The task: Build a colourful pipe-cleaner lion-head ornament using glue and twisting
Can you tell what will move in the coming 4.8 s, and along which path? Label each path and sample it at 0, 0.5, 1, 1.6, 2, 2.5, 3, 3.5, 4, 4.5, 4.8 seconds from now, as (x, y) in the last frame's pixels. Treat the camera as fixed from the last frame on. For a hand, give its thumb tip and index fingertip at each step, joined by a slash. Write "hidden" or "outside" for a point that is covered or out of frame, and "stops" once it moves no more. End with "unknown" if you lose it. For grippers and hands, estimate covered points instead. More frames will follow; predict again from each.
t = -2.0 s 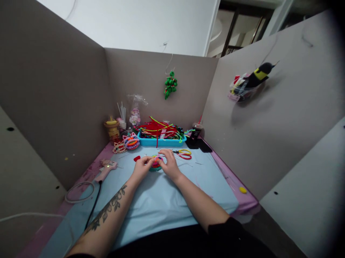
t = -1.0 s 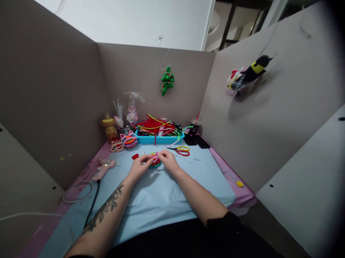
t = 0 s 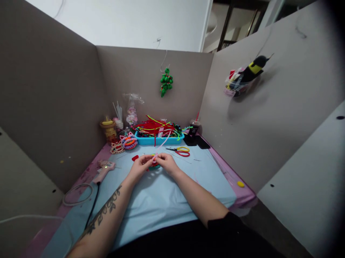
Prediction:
pink pipe cleaner with looped end: (158, 151) (160, 153) (159, 154) (159, 155) (158, 153) (160, 157) (158, 158) (159, 157) (157, 152) stops
left hand: (154, 161)/(154, 159) (154, 163)/(155, 163) (154, 165)/(156, 165) (155, 166)/(156, 168) (154, 167)/(157, 168) (155, 169)/(159, 168) (158, 170)/(159, 169) (157, 169)/(159, 166) (155, 163)/(154, 167) (158, 163)/(155, 168) (158, 163)/(155, 168)
right hand: (155, 159)/(158, 162) (155, 160)/(159, 163) (156, 162)/(159, 164) (157, 165)/(160, 166) (157, 160)/(158, 163) (157, 159)/(160, 163) (155, 160)/(158, 163) (156, 158)/(159, 162) (154, 159)/(156, 164) (157, 155)/(158, 160) (156, 155)/(157, 160)

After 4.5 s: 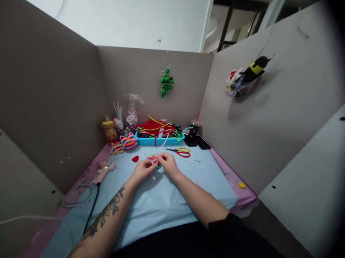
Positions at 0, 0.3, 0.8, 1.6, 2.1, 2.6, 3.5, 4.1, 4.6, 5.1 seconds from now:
pink pipe cleaner with looped end: (158, 153) (158, 154) (159, 151) (154, 153) (146, 156) (143, 154) (143, 155) (138, 155) (139, 153) (142, 147)
left hand: (158, 164)/(155, 169) (158, 164)/(156, 169) (155, 162)/(154, 168) (154, 159)/(154, 162) (151, 158)/(148, 163) (149, 156)/(148, 160) (149, 156)/(148, 160) (145, 155)/(144, 157) (145, 153)/(145, 156) (144, 142)/(145, 147)
right hand: (157, 156)/(158, 161) (157, 156)/(158, 161) (155, 158)/(156, 162) (155, 160)/(156, 164) (153, 162)/(155, 166) (150, 165)/(152, 167) (151, 162)/(155, 166) (191, 162)/(194, 164) (183, 158)/(183, 159) (181, 148)/(179, 149)

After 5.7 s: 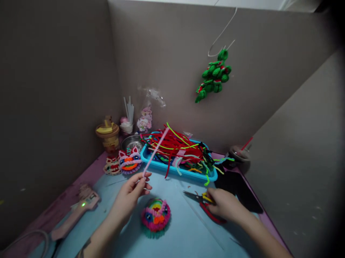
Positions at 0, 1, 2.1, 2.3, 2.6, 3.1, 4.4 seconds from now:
pink pipe cleaner with looped end: (146, 173) (158, 194) (158, 204) (160, 158) (158, 148) (166, 188) (166, 194)
red and yellow scissors: (205, 201) (183, 229) (186, 227) (187, 175) (187, 154) (204, 205) (208, 208)
straight pink pipe cleaner length: hidden hidden (181, 201) (178, 158) (172, 152) (167, 150) (167, 150)
left hand: (148, 178)/(150, 175) (155, 200)/(151, 193) (167, 206)/(161, 198) (169, 163)/(161, 158) (165, 150)/(160, 143) (170, 189)/(164, 184) (163, 195)/(160, 202)
right hand: (210, 204)/(210, 201) (180, 251)/(185, 234) (177, 240)/(187, 236) (178, 182)/(186, 183) (180, 156)/(188, 158) (204, 205)/(201, 202) (189, 164)/(185, 166)

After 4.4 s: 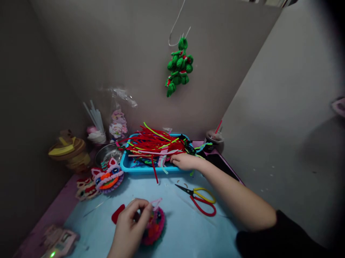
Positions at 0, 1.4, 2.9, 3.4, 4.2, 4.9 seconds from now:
pink pipe cleaner with looped end: (155, 204) (139, 192) (117, 249) outside outside outside
left hand: (152, 206)/(151, 214) (137, 196)/(136, 198) outside/(117, 253) outside unknown
right hand: (174, 162)/(171, 165) (193, 145)/(181, 148) (175, 205)/(176, 198) outside outside outside

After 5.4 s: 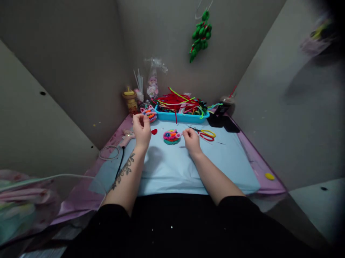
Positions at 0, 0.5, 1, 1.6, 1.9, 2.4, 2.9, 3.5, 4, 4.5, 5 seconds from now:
small red teardrop piece: (154, 132) (156, 130) (173, 130) (175, 131) (174, 132) (174, 136) (172, 135) (173, 136) (174, 136) (175, 138) (177, 134)
left hand: (146, 117)/(147, 118) (156, 131)/(154, 130) (176, 133)/(176, 131) (177, 140)/(177, 130) (176, 137)/(176, 131) (175, 136)/(176, 132) (171, 131)/(174, 131) (173, 134)/(175, 135) (174, 135)/(175, 131) (177, 138)/(177, 133) (175, 137)/(176, 134)
right hand: (184, 132)/(184, 135) (181, 132)/(180, 136) (180, 130)/(179, 134) (181, 130)/(180, 134) (180, 131)/(179, 134) (177, 131)/(176, 134) (178, 131)/(177, 133) (177, 132)/(177, 135) (179, 131)/(179, 135) (178, 132)/(178, 136) (181, 129)/(178, 132)

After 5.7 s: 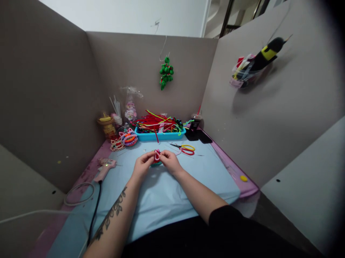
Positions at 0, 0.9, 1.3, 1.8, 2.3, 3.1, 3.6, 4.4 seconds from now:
small red teardrop piece: (156, 158) (150, 158) (141, 155) (131, 163) stops
left hand: (156, 157)/(157, 153) (154, 157)/(150, 146) (146, 155)/(140, 146) (153, 157)/(153, 155) (154, 157)/(152, 156) (156, 159)/(156, 162) (156, 159)/(157, 161) (157, 159)/(154, 157)
right hand: (159, 155)/(160, 159) (157, 160)/(155, 160) (158, 161)/(155, 161) (156, 165)/(151, 166) (155, 158)/(156, 160) (155, 158)/(154, 158) (155, 156)/(156, 158) (159, 153)/(159, 156)

